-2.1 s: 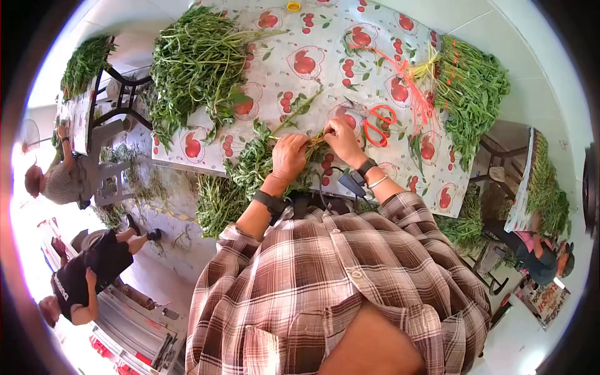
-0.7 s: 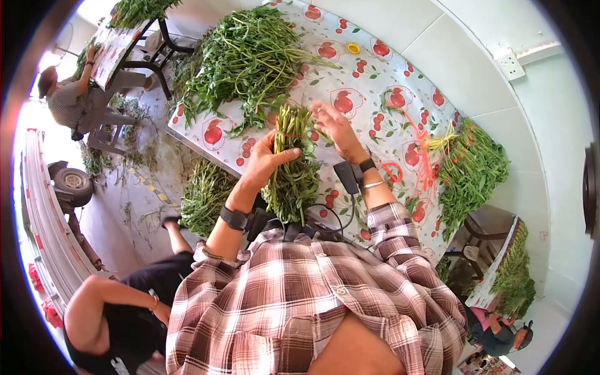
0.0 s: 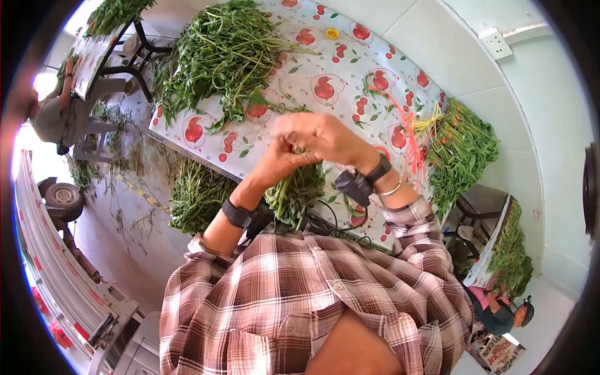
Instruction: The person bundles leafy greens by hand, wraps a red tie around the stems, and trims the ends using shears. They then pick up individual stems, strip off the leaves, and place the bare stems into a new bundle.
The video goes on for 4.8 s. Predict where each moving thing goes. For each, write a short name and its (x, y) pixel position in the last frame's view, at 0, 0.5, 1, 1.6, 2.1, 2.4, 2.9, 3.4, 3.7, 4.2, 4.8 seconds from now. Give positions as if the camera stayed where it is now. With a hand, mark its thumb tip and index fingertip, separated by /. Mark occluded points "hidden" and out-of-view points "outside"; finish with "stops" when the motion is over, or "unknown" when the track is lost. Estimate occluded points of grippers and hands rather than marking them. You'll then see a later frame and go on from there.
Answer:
tied bundle of leafy greens: (296, 183) (307, 189) (311, 196) (303, 185) (303, 183) (303, 183) (305, 185) (314, 167) (326, 144) (329, 164) (330, 166)
left hand: (319, 155)/(317, 147) (327, 167)/(329, 166) (342, 173)/(338, 158) (326, 157)/(323, 147) (326, 159)/(320, 144) (324, 160)/(319, 146) (322, 162)/(317, 140) (330, 142)/(321, 130) (347, 147)/(331, 122) (325, 144)/(318, 134) (322, 145)/(317, 144)
right hand: (291, 139)/(277, 132) (328, 145)/(296, 140) (314, 174)/(296, 151) (326, 159)/(329, 149) (322, 158)/(328, 150) (322, 154)/(324, 144) (317, 163)/(312, 148) (339, 153)/(353, 104) (309, 172)/(311, 140) (318, 171)/(317, 154) (323, 183)/(315, 160)

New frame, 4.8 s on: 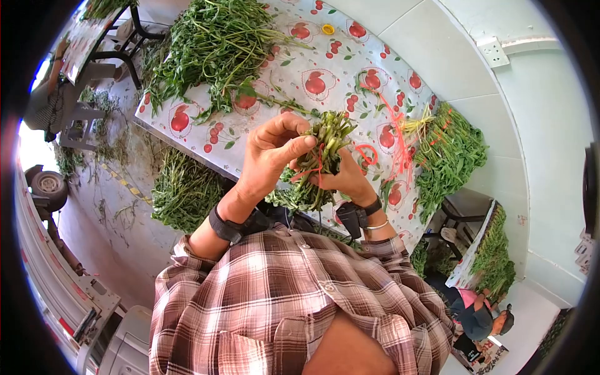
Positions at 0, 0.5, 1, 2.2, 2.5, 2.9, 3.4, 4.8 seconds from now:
left hand: (313, 139)/(308, 138) (316, 148)/(322, 126) (307, 136)/(310, 119) (307, 141)/(305, 132) (314, 145)/(308, 124) (308, 142)/(305, 118) (298, 136)/(302, 119) (303, 147)/(303, 134)
right hand: (311, 178)/(304, 155) (311, 182)/(304, 157) (309, 175)/(301, 146) (307, 165)/(315, 134) (305, 166)/(319, 140) (305, 166)/(319, 143) (304, 168)/(315, 144) (308, 168)/(317, 149)

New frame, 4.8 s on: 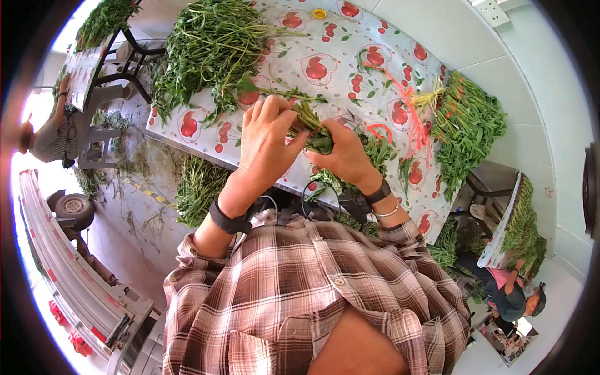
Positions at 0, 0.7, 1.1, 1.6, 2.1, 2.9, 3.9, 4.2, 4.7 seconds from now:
tied bundle of leafy greens: (328, 143) (356, 148) (356, 149) (353, 147) (331, 141) (315, 157) (315, 162) stops
left hand: (299, 133)/(297, 120) (298, 143)/(293, 133) (300, 144)/(296, 131) (293, 143)/(288, 133) (316, 140)/(286, 84) (330, 155)/(335, 128) (325, 157)/(328, 130) (326, 159)/(329, 126) (331, 158)/(333, 138)
right hand: (311, 154)/(319, 134) (310, 157)/(321, 135) (311, 158)/(322, 137) (311, 162)/(323, 141) (319, 157)/(320, 133) (324, 155)/(336, 110) (329, 144)/(330, 130) (332, 146)/(330, 133) (336, 143)/(338, 136)

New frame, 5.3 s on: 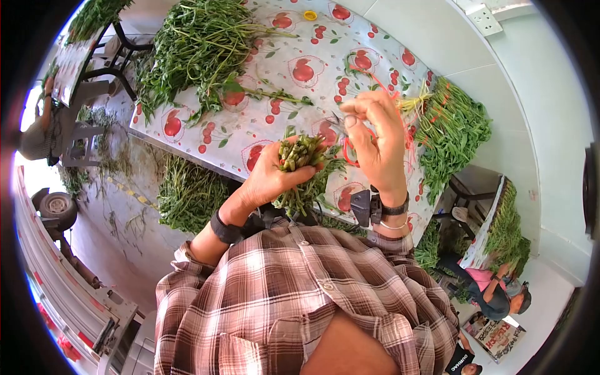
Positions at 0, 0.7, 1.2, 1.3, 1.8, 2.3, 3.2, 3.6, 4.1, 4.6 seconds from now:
tied bundle of leafy greens: (304, 172) (306, 179) (310, 174) (297, 211) (309, 168) (306, 151) (304, 150) (306, 136) (301, 140) (298, 138)
left hand: (315, 171)/(320, 150) (328, 185)/(329, 165) (332, 186)/(332, 160) (326, 173)/(336, 151) (335, 165)/(333, 152) (329, 141)/(322, 126) (286, 118)/(310, 120) (322, 151)/(325, 112) (319, 145)/(320, 103) (316, 142)/(322, 112)
right hand: (349, 122)/(350, 112) (329, 194)/(303, 100) (301, 200)/(280, 104) (295, 216)/(262, 146) (307, 184)/(288, 105) (300, 179)/(294, 122) (293, 171)/(291, 144) (289, 159)/(289, 125) (321, 144)/(329, 121) (315, 140)/(320, 127)

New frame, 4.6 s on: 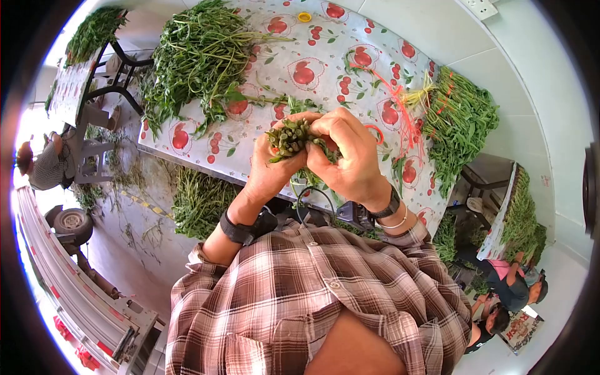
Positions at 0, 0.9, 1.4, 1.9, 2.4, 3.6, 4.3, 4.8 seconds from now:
tied bundle of leafy greens: (298, 145) (300, 150) (299, 151) (302, 154) (307, 157) (334, 165) (359, 147) (358, 156)
left hand: (316, 148)/(320, 118) (315, 149)/(316, 140) (310, 148)/(309, 137) (315, 148)/(315, 136) (318, 152)/(319, 140) (313, 164)/(316, 153) (329, 107)/(339, 109) (314, 137)/(331, 104)
right hand: (315, 146)/(317, 133) (312, 142)/(319, 134) (309, 136)/(310, 125) (311, 139)/(311, 131) (318, 142)/(318, 133) (289, 194)/(278, 138) (320, 153)/(333, 118) (335, 166)/(347, 140)

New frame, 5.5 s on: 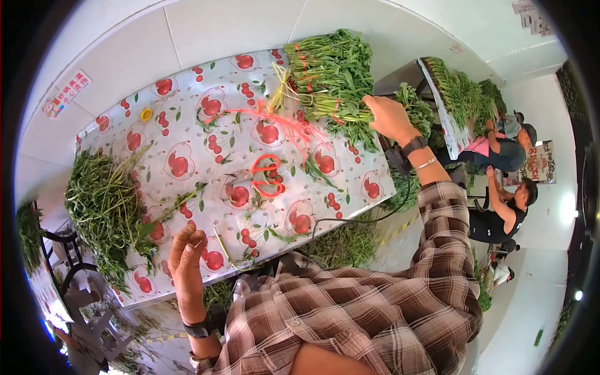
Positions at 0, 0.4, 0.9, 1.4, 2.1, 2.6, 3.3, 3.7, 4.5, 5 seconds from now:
tied bundle of leafy greens: (373, 111) (352, 91) (343, 85) (344, 86) (338, 85) stops
bunch of red ties: (286, 125) (286, 125) (286, 125) (286, 125) (286, 125) (286, 125) (286, 125) (286, 125) (286, 125) (246, 126)
bunch of yellow ties: (279, 91) (279, 91) (279, 91) (279, 91) (279, 91) (279, 91) (279, 91) (279, 91) (279, 91) (255, 92)
left hand: (188, 246)/(191, 227) (205, 235)/(206, 223) (219, 229)/(220, 222) (225, 225)/(225, 217) (223, 224)/(224, 218) (222, 230)/(222, 224) (220, 237)/(221, 229) (219, 234)/(221, 227) (213, 238)/(215, 232) (209, 252)/(209, 245)
right hand: (374, 117)/(368, 102) (357, 94)/(347, 86) (348, 89)/(335, 80) (348, 95)/(333, 77) (329, 103)/(330, 78) (325, 103)/(326, 80) (337, 99)/(335, 85) (335, 99)/(331, 83) (311, 89)/(309, 76) (245, 117)/(251, 101)

